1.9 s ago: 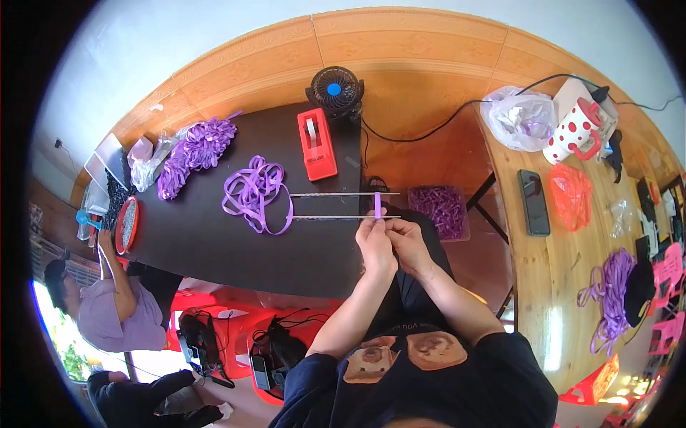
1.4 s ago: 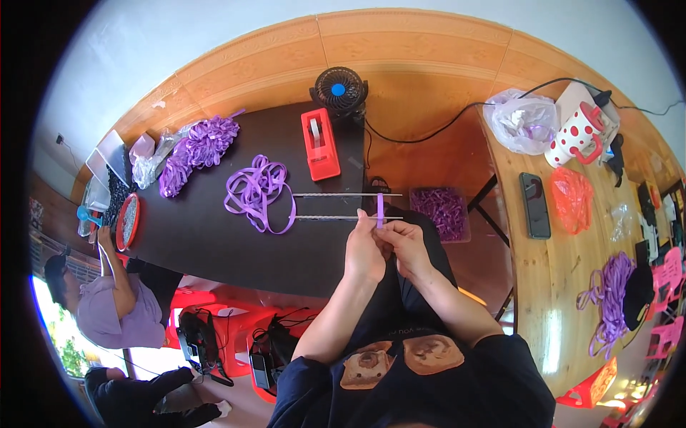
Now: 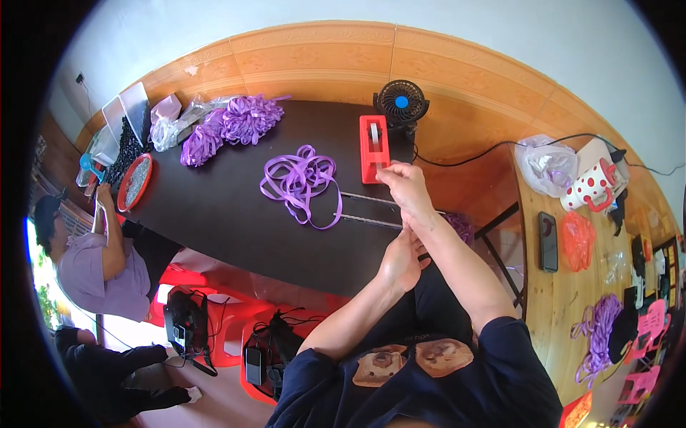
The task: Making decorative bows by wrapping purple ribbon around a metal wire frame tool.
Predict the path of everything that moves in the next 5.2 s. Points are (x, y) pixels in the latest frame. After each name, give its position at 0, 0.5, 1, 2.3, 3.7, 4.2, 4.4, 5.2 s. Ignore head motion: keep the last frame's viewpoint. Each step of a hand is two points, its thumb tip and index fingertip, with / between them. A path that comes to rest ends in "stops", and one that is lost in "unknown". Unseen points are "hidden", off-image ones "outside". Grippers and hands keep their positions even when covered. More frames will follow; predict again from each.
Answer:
left hand: (406, 223)/(430, 225) (406, 223)/(428, 233) (407, 226)/(426, 232) (414, 223)/(426, 228) (418, 242)/(425, 236) (423, 243)/(427, 235) unknown
right hand: (378, 175)/(377, 179) (409, 186)/(409, 189) (429, 226)/(433, 229) (419, 221)/(435, 224) (423, 219)/(421, 219) (415, 222)/(415, 221) (411, 221)/(413, 221) (418, 220)/(420, 221)

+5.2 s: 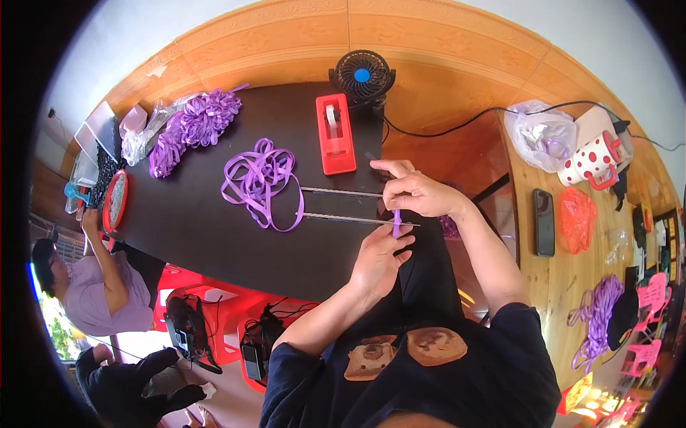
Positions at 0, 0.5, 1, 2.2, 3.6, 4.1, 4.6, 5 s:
purple ribbon: (397, 220) (396, 218) (394, 219) (437, 217) hidden hidden hidden hidden
purple ribbon: hidden hidden hidden hidden (429, 223) (423, 243) (464, 254) (463, 267)
left hand: (399, 236)/(403, 225) (396, 243)/(403, 227) (397, 245)/(405, 227) (392, 272)/(402, 261) (356, 245)/(367, 247) (363, 283)/(366, 281) (435, 261)/(445, 236) (451, 270)/(461, 257)
right hand: (391, 210)/(393, 210) (409, 218)/(403, 215) (396, 214)/(376, 190) (441, 197)/(435, 185) (485, 209)/(482, 200) (470, 226)/(470, 220) (495, 240)/(488, 236) (500, 237)/(492, 236)

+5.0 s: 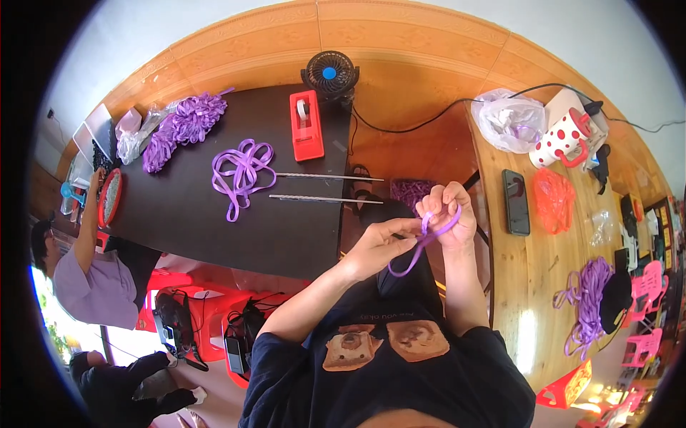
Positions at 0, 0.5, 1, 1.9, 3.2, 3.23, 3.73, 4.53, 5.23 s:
purple ribbon: (426, 238) (419, 237) (399, 244) (371, 185) (364, 231) (364, 232) (363, 243) (363, 245) (361, 237)
left hand: (414, 243)/(425, 230) (408, 251)/(414, 246) (397, 262)/(403, 254) (370, 207)/(370, 201) (369, 293)/(374, 287) (369, 294)/(374, 288) (361, 300)/(361, 291) (364, 260)/(363, 254) (363, 267)/(364, 263)
right hand: (458, 205)/(450, 204) (433, 209)/(429, 196) (406, 234)/(403, 230) (379, 172)/(375, 166) (359, 282)/(360, 284) (359, 285)/(359, 287) (362, 310)/(364, 308) (357, 316)/(360, 313) (369, 243)/(362, 226)

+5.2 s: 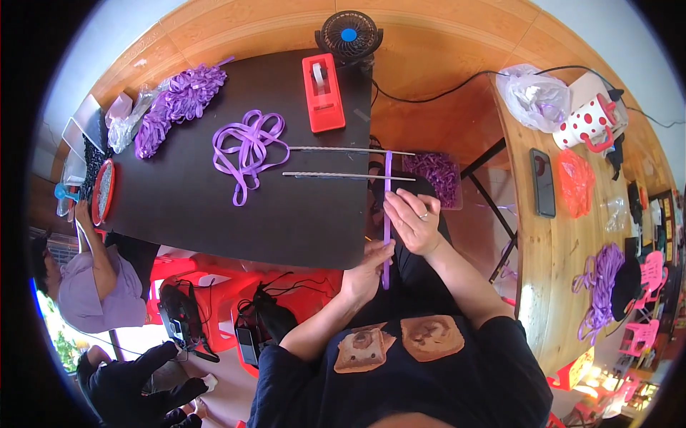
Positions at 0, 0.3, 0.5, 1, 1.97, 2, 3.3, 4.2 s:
purple ribbon: (387, 216) (387, 215) (389, 212) (390, 158) (386, 150) (387, 150) (387, 191) (388, 190)
left hand: (388, 249)/(389, 245) (388, 253)/(389, 248) (384, 253)/(390, 246) (395, 232)/(399, 222) (387, 173)/(380, 156) (387, 172)/(379, 155) (386, 241)/(393, 243) (380, 253)/(386, 259)
right hand: (396, 223)/(389, 205) (393, 231)/(388, 218) (394, 234)/(391, 221) (400, 129)/(395, 133) (381, 143)/(382, 148) (381, 146)/(382, 151) (383, 227)/(382, 233) (391, 249)/(386, 238)

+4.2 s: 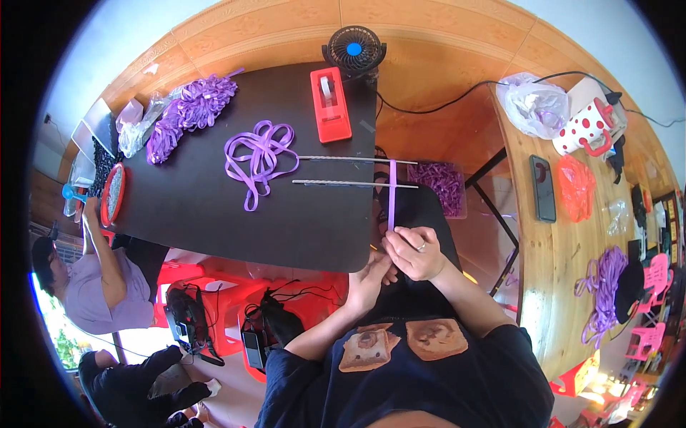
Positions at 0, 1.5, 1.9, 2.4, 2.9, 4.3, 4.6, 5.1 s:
purple ribbon: (392, 198) (391, 181) (388, 177) (391, 174) (392, 178) (391, 188) (394, 178) (392, 179)
left hand: (385, 259)/(391, 265) (395, 182)/(392, 173) (390, 186)/(384, 176) (389, 186)/(398, 186) (371, 180)/(399, 188) (379, 181)/(405, 184) (374, 181)/(401, 189) (370, 185)/(401, 192)
right hand: (395, 254)/(391, 244) (398, 187)/(391, 182) (393, 199)/(388, 191) (391, 192)/(383, 195) (432, 175)/(429, 173) (347, 140)/(353, 144) (407, 153)/(412, 157) (399, 179)/(410, 178)

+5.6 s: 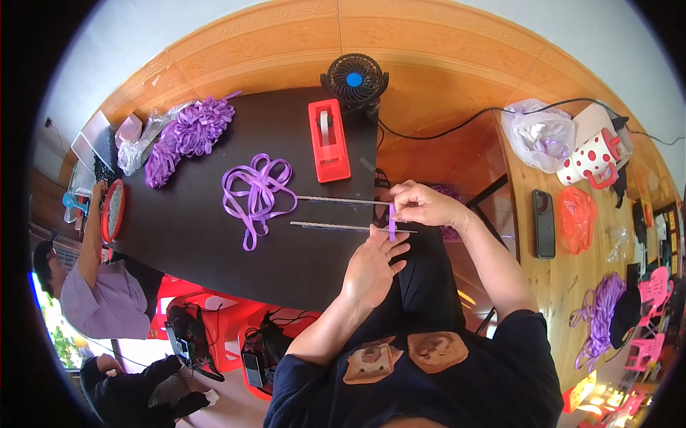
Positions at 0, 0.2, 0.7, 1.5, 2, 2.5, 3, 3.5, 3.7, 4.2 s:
right hand: (396, 221)/(405, 219) (392, 220)/(408, 219) (392, 218)/(411, 214) (415, 199)/(382, 193) (408, 223)/(401, 199) (383, 224)/(377, 204) (413, 199)/(411, 186) (383, 216)/(389, 212) (384, 217)/(388, 216) (392, 217)/(394, 217)

